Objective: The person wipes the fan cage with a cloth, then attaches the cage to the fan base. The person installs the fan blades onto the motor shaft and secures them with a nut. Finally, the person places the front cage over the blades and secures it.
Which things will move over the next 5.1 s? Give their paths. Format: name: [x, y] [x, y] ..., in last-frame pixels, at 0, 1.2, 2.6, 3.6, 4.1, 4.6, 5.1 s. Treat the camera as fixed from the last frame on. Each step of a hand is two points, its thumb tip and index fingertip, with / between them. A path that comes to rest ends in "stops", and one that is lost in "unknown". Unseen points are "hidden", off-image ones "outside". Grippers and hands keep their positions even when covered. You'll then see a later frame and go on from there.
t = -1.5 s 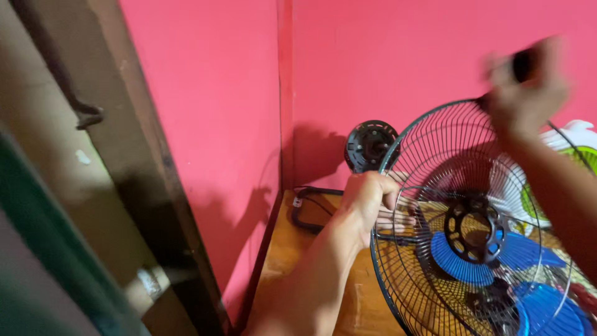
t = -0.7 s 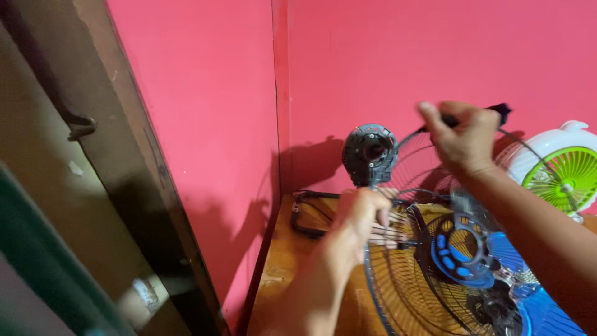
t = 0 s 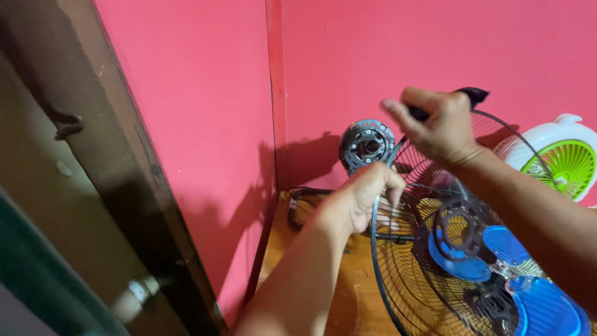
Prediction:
black wire rear fan cage: [462, 229] [455, 170] [441, 165] [433, 163] [438, 170] [414, 162] [389, 144]
dark navy cloth: [448, 103] [393, 156] [411, 167] [427, 163] [432, 192] [436, 253] outside
left hand: [402, 190]/[393, 189] [391, 145]/[397, 144] [365, 139]/[381, 132] [369, 142]/[381, 142] [380, 142]/[389, 133] [353, 140]/[360, 134] [300, 130]/[317, 126]
right hand: [394, 100]/[410, 111] [395, 169]/[392, 144] [395, 195]/[382, 164] [429, 173]/[433, 159] [439, 170]/[431, 163] [449, 223]/[435, 219] [432, 254]/[426, 255]

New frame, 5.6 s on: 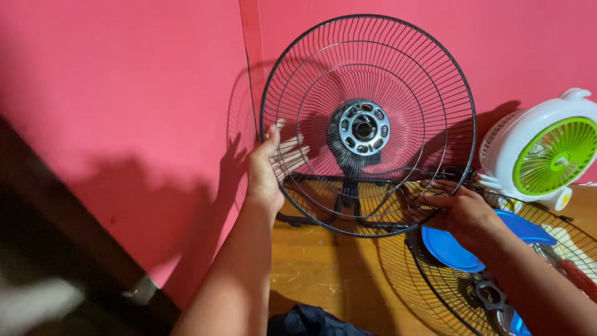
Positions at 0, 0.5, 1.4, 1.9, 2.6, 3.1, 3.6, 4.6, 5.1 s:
black plastic locking nut: [488, 294] [488, 294] [497, 286] [493, 280] [400, 132] [346, 129] [349, 126] [365, 119] [366, 115]
left hand: [271, 126]/[284, 122] [279, 130]/[286, 127] [307, 232]/[312, 258] [350, 238]/[351, 243] [281, 144]/[288, 149] [274, 138]/[286, 148] [274, 133]/[285, 144] [326, 135]/[322, 107] [359, 119]/[360, 101]
right hand: [430, 193]/[425, 185] [423, 200]/[413, 192] [483, 297]/[495, 271] [477, 292]/[481, 264] [396, 147]/[417, 115] [353, 140]/[370, 115] [353, 138]/[372, 114] [355, 140]/[377, 107] [359, 133]/[377, 105]

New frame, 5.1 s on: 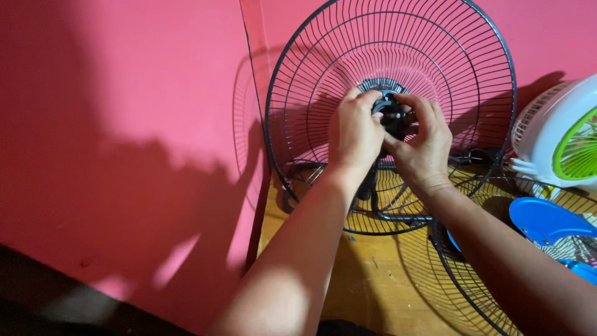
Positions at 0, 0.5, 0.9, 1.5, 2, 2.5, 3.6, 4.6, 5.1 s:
left hand: [378, 115]/[379, 95] [383, 115]/[381, 95] [379, 110]/[376, 99] [390, 141]/[388, 101] [388, 136]/[381, 99] [388, 139]/[394, 101] [393, 139]/[382, 100] [406, 129]/[382, 100] [403, 133]/[382, 105]
right hand: [379, 131]/[400, 99] [382, 130]/[402, 97] [389, 135]/[413, 101] [444, 184]/[437, 183] [463, 155]/[440, 164] stops

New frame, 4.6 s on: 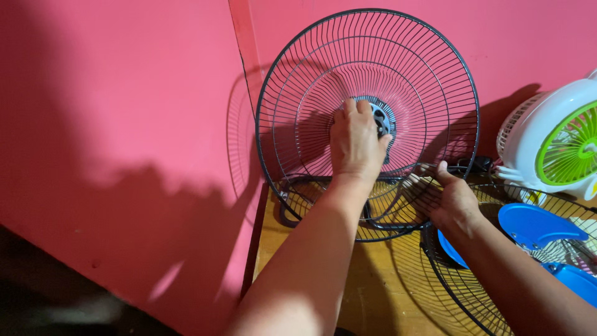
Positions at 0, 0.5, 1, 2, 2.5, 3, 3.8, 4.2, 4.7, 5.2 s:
left hand: [390, 137]/[366, 110] [387, 141]/[366, 115] [380, 144]/[370, 116] [382, 142]/[372, 108] [378, 137]/[379, 108] [374, 139]/[388, 107] [372, 135]/[377, 100] [375, 136]/[371, 104] [381, 140]/[397, 112] [386, 140]/[370, 105]

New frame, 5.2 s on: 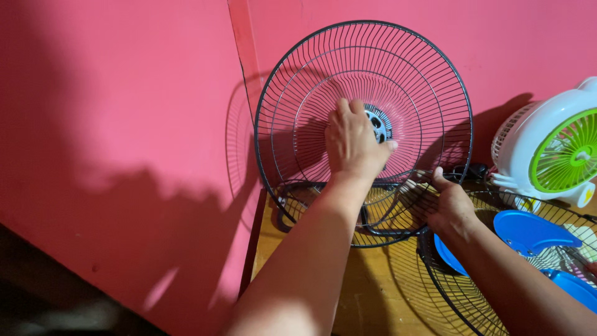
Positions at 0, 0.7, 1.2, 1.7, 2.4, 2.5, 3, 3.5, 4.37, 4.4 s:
left hand: [382, 146]/[366, 112] [380, 146]/[370, 111] [374, 140]/[389, 118] [372, 147]/[365, 109] [365, 148]/[365, 111] [371, 146]/[355, 111] [369, 142]/[373, 115] [368, 141]/[378, 111] [369, 149]/[357, 118] [373, 152]/[356, 119]

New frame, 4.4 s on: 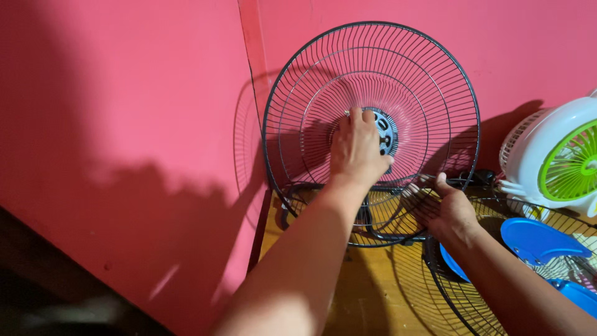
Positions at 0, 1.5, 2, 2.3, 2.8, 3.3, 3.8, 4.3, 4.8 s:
left hand: [381, 156]/[365, 123] [286, 123]/[266, 112] [276, 124]/[272, 122] [278, 121]/[273, 121] [279, 121]/[276, 120] [278, 118]/[276, 117] [281, 123]/[278, 121] [290, 144]/[287, 144] [289, 142]/[286, 143]
right hand: [442, 174]/[423, 182] [367, 157]/[369, 123] [352, 142]/[390, 145] [357, 152]/[386, 129] [369, 161]/[370, 121] [374, 158]/[371, 118] [353, 155]/[385, 135] [362, 160]/[385, 128] [351, 149]/[387, 144]

